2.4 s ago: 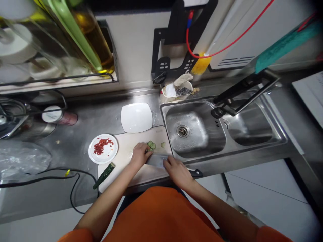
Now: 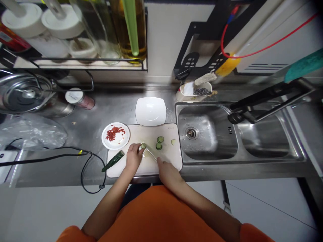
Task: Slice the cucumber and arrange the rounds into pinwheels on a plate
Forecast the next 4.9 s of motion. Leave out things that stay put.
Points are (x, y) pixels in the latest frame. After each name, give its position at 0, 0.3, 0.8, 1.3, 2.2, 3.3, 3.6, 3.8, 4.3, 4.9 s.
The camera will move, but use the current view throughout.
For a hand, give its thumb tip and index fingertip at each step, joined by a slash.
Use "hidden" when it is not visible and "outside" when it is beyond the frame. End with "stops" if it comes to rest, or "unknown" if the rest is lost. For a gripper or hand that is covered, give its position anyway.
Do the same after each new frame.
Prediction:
kitchen knife: (154, 157) (154, 156) (160, 162) (161, 162) (162, 162) (159, 157) stops
cucumber slice: (144, 145) (144, 145) (144, 146) (136, 143) stops
cucumber slice: hidden hidden hidden hidden (155, 145) (147, 145) stops
left hand: (143, 148)/(142, 145) (143, 148)/(142, 145) (142, 146)/(142, 148) (134, 144)/(136, 143) (154, 145)/(155, 145) (145, 148)/(146, 144) stops
right hand: (164, 168)/(158, 163) (163, 168)/(157, 162) (174, 176)/(166, 169) (175, 174)/(167, 168) (175, 173)/(167, 169) (167, 166)/(162, 162) stops

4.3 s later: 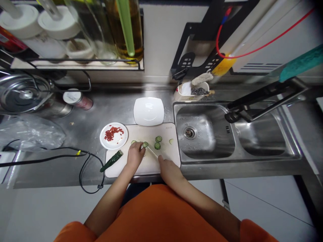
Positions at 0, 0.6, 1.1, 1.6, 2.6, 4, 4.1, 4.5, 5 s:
kitchen knife: (156, 156) (156, 156) (159, 159) (161, 161) (162, 162) (157, 157) (157, 158) (156, 158) (161, 162)
cucumber slice: (145, 145) (146, 144) (145, 145) (143, 144) (133, 143) stops
cucumber slice: hidden hidden hidden hidden (158, 140) (145, 146) stops
left hand: (142, 147)/(144, 143) (142, 148)/(144, 143) (143, 147)/(144, 143) (140, 145)/(141, 146) (159, 140)/(160, 138) (143, 149)/(144, 145) (143, 149)/(144, 145) (143, 149)/(144, 145) (142, 148)/(143, 149)
right hand: (165, 163)/(160, 161) (165, 165)/(160, 162) (169, 171)/(163, 167) (174, 174)/(167, 168) (174, 172)/(167, 167) (165, 167)/(161, 164) (165, 167)/(161, 163) (164, 168)/(160, 163) (173, 174)/(166, 169)

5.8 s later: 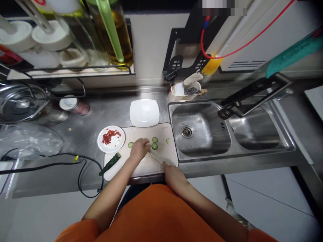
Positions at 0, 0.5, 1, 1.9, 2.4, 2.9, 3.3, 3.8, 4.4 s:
kitchen knife: (159, 161) (160, 162) (159, 161) (154, 157) (153, 157) (156, 160) (157, 161) stops
cucumber slice: hidden (153, 144) (143, 145) (143, 146) (143, 146) (143, 146) (132, 145) stops
left hand: (149, 145)/(149, 143) (151, 147)/(153, 146) (140, 144)/(144, 142) (142, 148)/(142, 145) (141, 149)/(142, 145) (142, 148)/(142, 146) (131, 146)/(132, 145) (139, 143)/(141, 139) (153, 141)/(154, 141)
right hand: (170, 172)/(164, 167) (170, 171)/(164, 166) (172, 172)/(165, 167) (162, 167)/(158, 163) (161, 168)/(157, 163) (166, 171)/(160, 167) (170, 174)/(163, 168) stops

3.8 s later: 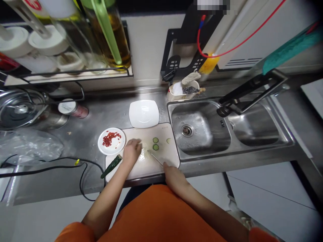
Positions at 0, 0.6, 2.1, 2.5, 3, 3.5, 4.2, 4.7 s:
cucumber slice: (155, 140) (156, 141) (145, 146) (145, 146) (137, 146) (135, 146) (132, 146) (132, 146)
left hand: (140, 144)/(141, 140) (154, 142)/(154, 141) (143, 150)/(143, 145) (142, 150)/(143, 146) (135, 148)/(136, 147) (134, 146)/(135, 143) (154, 148)/(156, 146) (155, 148)/(157, 146)
right hand: (171, 172)/(165, 168) (171, 171)/(165, 166) (164, 166)/(160, 163) (163, 169)/(159, 163) (173, 174)/(166, 167) stops

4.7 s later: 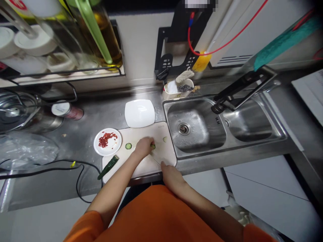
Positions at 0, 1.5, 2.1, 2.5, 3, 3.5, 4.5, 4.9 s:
kitchen knife: (157, 162) (158, 161) (157, 160) (157, 160) (155, 159) (151, 155) (151, 156) (156, 160)
cucumber slice: (152, 147) (152, 146) (143, 142) (140, 144) stops
left hand: (152, 147)/(153, 145) (150, 144)/(151, 145) (142, 141)/(145, 141) (140, 142)/(141, 138) (140, 146)/(140, 143) (138, 147)/(139, 144) (139, 147)/(139, 142) (138, 146)/(138, 147)
right hand: (168, 171)/(162, 166) (169, 170)/(163, 166) (170, 171)/(164, 167) (170, 172)/(163, 167) (167, 170)/(160, 162) (159, 165)/(155, 161) (159, 167)/(155, 163) (168, 171)/(162, 167)

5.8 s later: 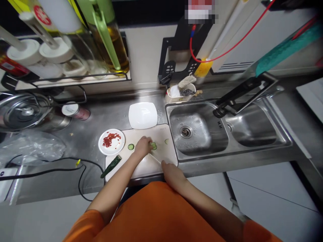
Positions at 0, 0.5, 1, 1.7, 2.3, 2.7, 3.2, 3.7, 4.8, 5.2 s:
kitchen knife: (158, 161) (159, 160) (161, 157) (155, 155) (157, 157) (160, 159) (161, 159) (161, 158) (165, 161) (164, 155)
cucumber slice: (152, 145) (151, 143) (145, 146) (145, 146) (144, 145) (145, 146) (146, 146) (133, 147) (131, 147) hidden
cucumber slice: (154, 147) (154, 147) (154, 147) (154, 147) (154, 147) (154, 147) (154, 147) (154, 147) (153, 146) (145, 146)
left hand: (152, 146)/(152, 143) (149, 144)/(150, 144) (142, 146)/(145, 142) (143, 148)/(143, 145) (143, 149)/(144, 145) (142, 147)/(144, 144) (143, 145)/(145, 146) (130, 147)/(131, 147) (151, 146)/(152, 147) (143, 145)/(146, 145)
right hand: (168, 169)/(164, 167) (170, 167)/(165, 165) (171, 166)/(165, 162) (164, 162)/(160, 160) (166, 164)/(162, 163) (171, 167)/(166, 165) (172, 167)/(167, 165) (173, 167)/(167, 164) (179, 169)/(172, 167) (177, 165)/(170, 162)

